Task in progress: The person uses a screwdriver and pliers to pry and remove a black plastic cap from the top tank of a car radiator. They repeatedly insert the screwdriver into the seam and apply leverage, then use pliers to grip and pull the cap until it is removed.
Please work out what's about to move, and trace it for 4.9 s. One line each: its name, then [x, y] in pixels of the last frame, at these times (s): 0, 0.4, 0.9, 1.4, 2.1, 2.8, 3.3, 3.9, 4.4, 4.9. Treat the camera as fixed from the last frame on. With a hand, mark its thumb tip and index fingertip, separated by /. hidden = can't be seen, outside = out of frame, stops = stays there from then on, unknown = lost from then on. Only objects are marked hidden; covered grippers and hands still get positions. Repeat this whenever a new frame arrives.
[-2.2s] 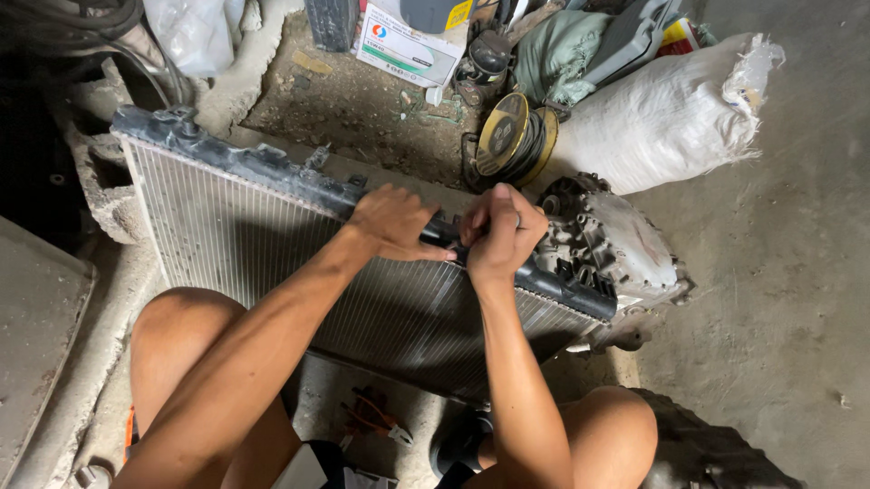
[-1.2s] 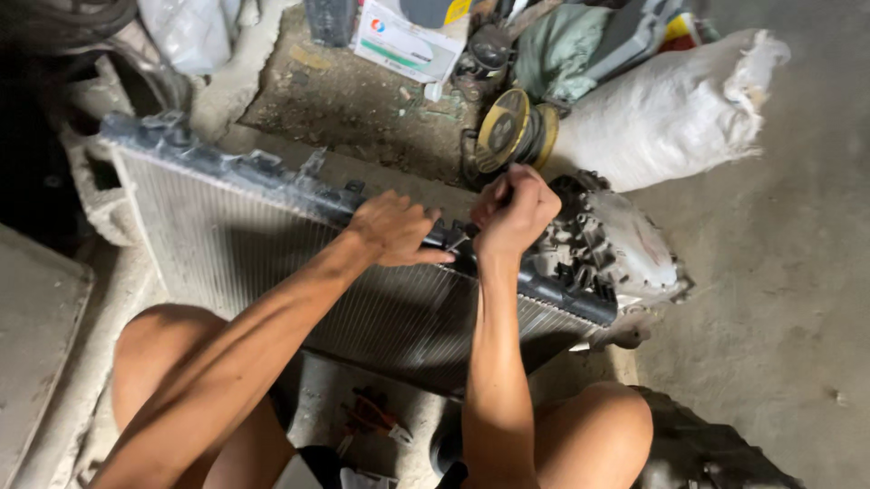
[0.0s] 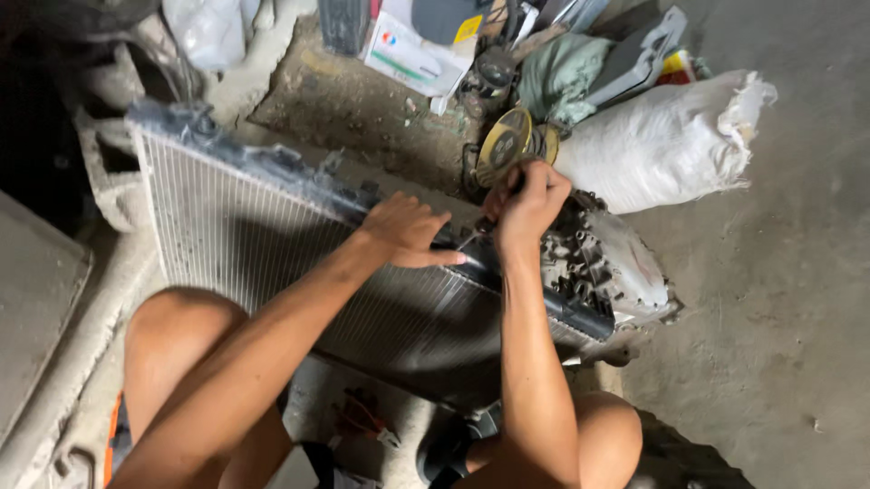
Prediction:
car radiator with black plastic tank: [360, 269] [366, 265] [351, 277] [354, 276] [351, 276] [359, 286] [355, 283] [358, 285] [348, 284] [356, 282]
red and black handled screwdriver: [493, 212] [508, 210] [493, 214] [489, 227] [492, 221] [506, 213] [555, 279] [477, 370] [432, 432] [423, 423]
left hand: [462, 263]/[441, 214] [472, 264]/[453, 211] [460, 263]/[441, 225] [457, 271]/[440, 222] [459, 268]/[442, 218] [461, 260]/[441, 225] [439, 283]/[438, 244] [411, 286]/[436, 238] [409, 288]/[436, 243] [413, 277]/[438, 225]
right hand: [531, 156]/[514, 185] [551, 153]/[532, 183] [533, 145]/[520, 162] [531, 165]/[517, 195] [535, 156]/[525, 177] [536, 126]/[524, 138] [588, 211]/[585, 210] [450, 340]/[437, 317] [375, 430]/[381, 419] [344, 448]/[349, 426]

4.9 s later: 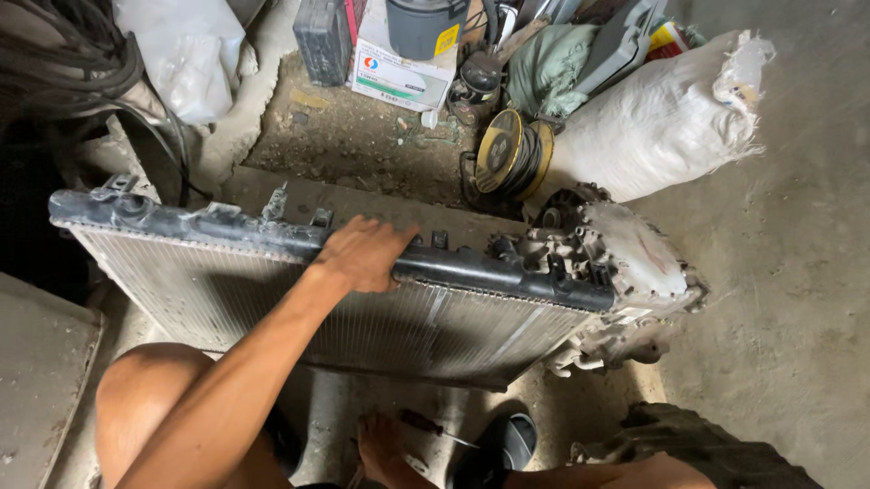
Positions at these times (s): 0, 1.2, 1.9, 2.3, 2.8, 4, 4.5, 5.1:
orange and black handled pliers: hidden [447, 257] [453, 268] [450, 292] [469, 283] [429, 291] [410, 333] [473, 286]
left hand: [391, 283]/[409, 230] [375, 277]/[395, 253] [377, 273]/[394, 247] [374, 275]/[394, 251] [377, 272]/[392, 247] [377, 273]/[389, 245] [373, 271]/[398, 237] [381, 270]/[401, 243]
right hand: [353, 457]/[359, 436] [498, 191]/[480, 220] [487, 235]/[487, 239] [477, 311]/[492, 274] [509, 284]/[525, 250] [439, 293]/[446, 279] [403, 365]/[403, 372] [511, 299]/[530, 269]

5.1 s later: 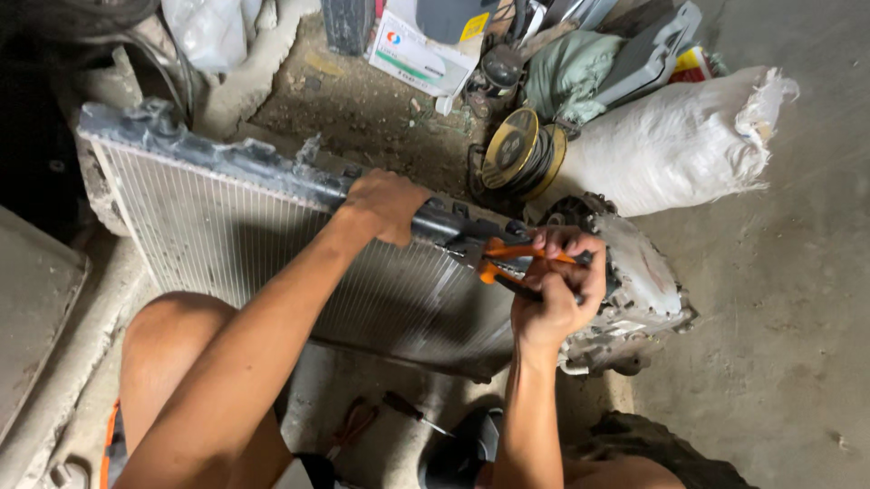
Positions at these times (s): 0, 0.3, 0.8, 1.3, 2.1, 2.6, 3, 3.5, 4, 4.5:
car radiator with black plastic tank: [343, 257] [341, 255] [344, 254] [343, 256] [346, 255] [337, 253] [336, 251] [337, 250] [350, 240] [347, 235]
orange and black handled pliers: [506, 262] [506, 261] [485, 255] [481, 253] [467, 272] [462, 284] [455, 289] [461, 251] [440, 266] [478, 230]
left hand: [398, 239]/[420, 215] [401, 244]/[423, 219] [421, 260]/[419, 222] [420, 256]/[421, 224] [424, 235]/[429, 193] [439, 229]/[456, 254] [433, 234]/[433, 281] [419, 261]/[437, 186] [418, 236]/[440, 181] [418, 232]/[442, 181]
right hand: [539, 281]/[567, 252] [537, 276]/[562, 245] [507, 264]/[524, 234] [499, 265]/[514, 225] [466, 283]/[470, 270] [460, 291]/[462, 274] [454, 299]/[455, 281] [452, 248]/[455, 239] [416, 283]/[428, 277] [482, 255]/[499, 228]

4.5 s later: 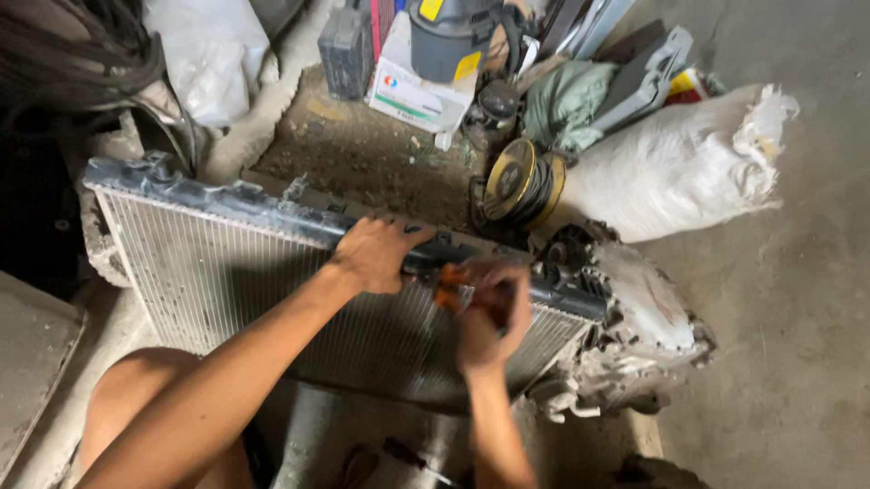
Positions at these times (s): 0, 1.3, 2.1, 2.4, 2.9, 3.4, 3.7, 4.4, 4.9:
car radiator with black plastic tank: [336, 292] [315, 295] [313, 293] [307, 293] [317, 296] [311, 295] [311, 290] [298, 302] [297, 303]
orange and black handled pliers: [459, 288] [578, 323] [559, 311] [558, 320] [533, 362] [559, 329] [551, 332] [563, 330] [545, 348]
left hand: [407, 283]/[430, 230] [427, 290]/[431, 235] [426, 289]/[430, 236] [426, 288]/[429, 234] [424, 292]/[430, 231] [423, 290]/[428, 234] [425, 291]/[430, 239] [459, 312]/[433, 235] [458, 310]/[432, 222]
right hand: [466, 314]/[480, 287] [615, 345]/[641, 305] [580, 330]/[591, 292] [584, 342]/[589, 314] [536, 405]/[545, 388] [583, 361]/[601, 322] [562, 352]/[570, 321] [579, 348]/[597, 290] [559, 368]/[554, 355]

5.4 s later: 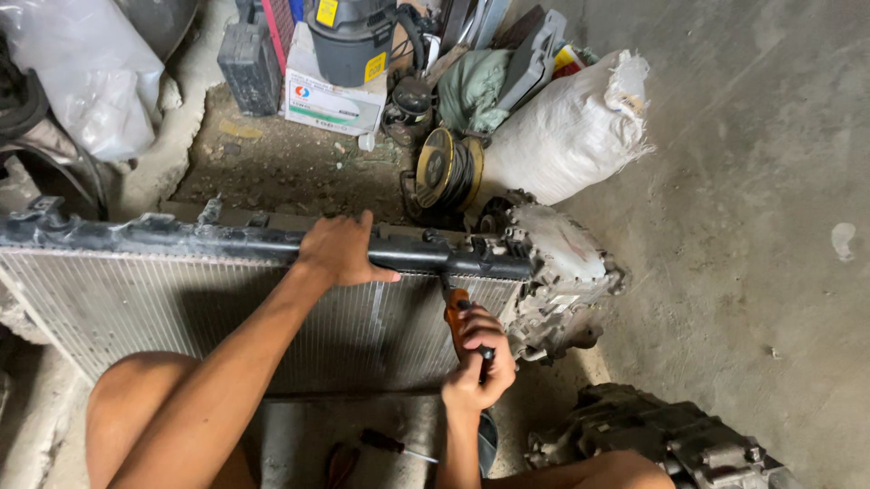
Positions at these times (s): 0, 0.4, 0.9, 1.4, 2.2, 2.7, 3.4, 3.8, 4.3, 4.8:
orange and black handled pliers: [461, 321] [516, 338] [440, 343] [522, 305] [505, 279] [485, 280] [494, 284] [489, 279] [480, 281] [474, 311]
right hand: [470, 352]/[467, 340] [558, 334]/[577, 322] [466, 333]/[464, 325] [567, 314]/[587, 301] [544, 287]/[562, 264] [492, 289]/[488, 260] [505, 300]/[515, 264] [494, 297]/[498, 265] [471, 282]/[463, 274] [480, 334]/[477, 310]

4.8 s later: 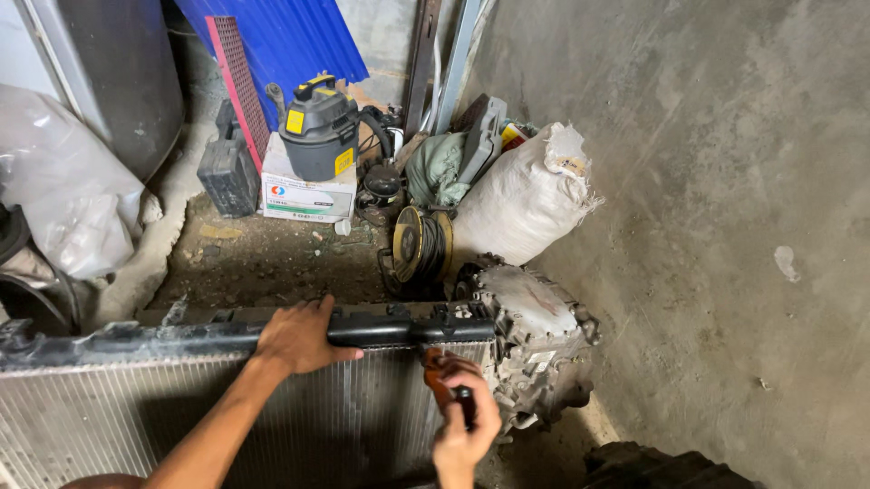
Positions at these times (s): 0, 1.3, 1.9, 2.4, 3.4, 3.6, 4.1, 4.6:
car radiator with black plastic tank: [215, 410] [232, 421] stops
orange and black handled pliers: [443, 383] outside outside [333, 483] [487, 352] [481, 349] [476, 349] [471, 330]
left hand: [361, 359]/[325, 316] [335, 369]/[313, 332] [340, 370]/[317, 331] [344, 364]/[325, 322] [346, 365]/[326, 326] [346, 365]/[325, 328] [345, 359]/[327, 325] [347, 359]/[327, 320]
right hand: [452, 407]/[445, 382] outside outside [321, 451]/[332, 445] [509, 362]/[509, 327] [503, 357]/[501, 318] [484, 362]/[480, 318] [480, 340]/[493, 280]

